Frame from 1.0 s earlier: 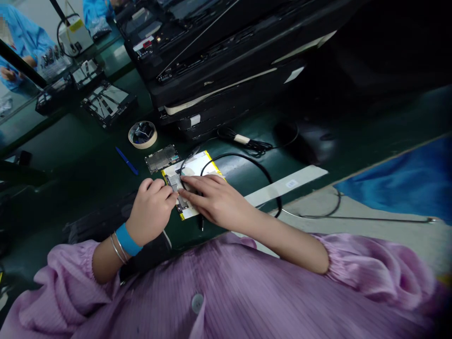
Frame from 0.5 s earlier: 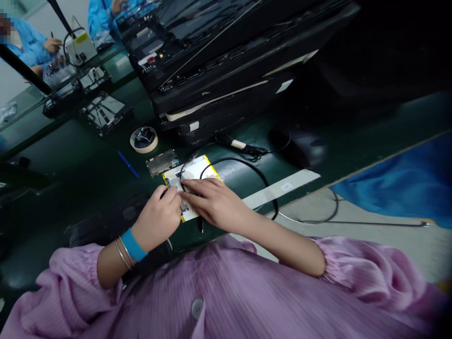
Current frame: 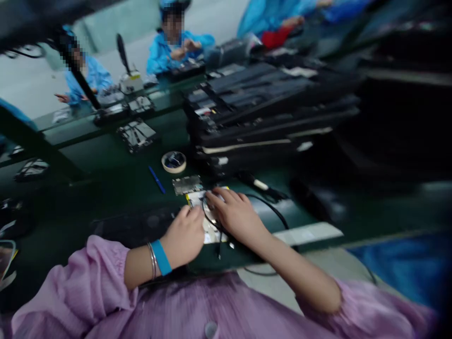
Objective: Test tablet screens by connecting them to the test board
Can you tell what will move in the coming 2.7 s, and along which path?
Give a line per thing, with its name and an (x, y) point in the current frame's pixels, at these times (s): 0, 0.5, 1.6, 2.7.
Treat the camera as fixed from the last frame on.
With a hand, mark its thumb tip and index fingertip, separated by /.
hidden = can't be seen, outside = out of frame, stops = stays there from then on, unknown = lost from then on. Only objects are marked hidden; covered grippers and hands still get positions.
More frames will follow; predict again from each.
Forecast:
black tablet screen: (138, 240) (138, 240) (138, 240) (143, 249)
left hand: (205, 229)/(200, 225) (92, 252)/(90, 226) (151, 280)/(156, 249) (115, 270)/(78, 247)
right hand: (215, 203)/(205, 195) (217, 202)/(205, 195) (214, 204)/(207, 198) (189, 266)/(188, 247)

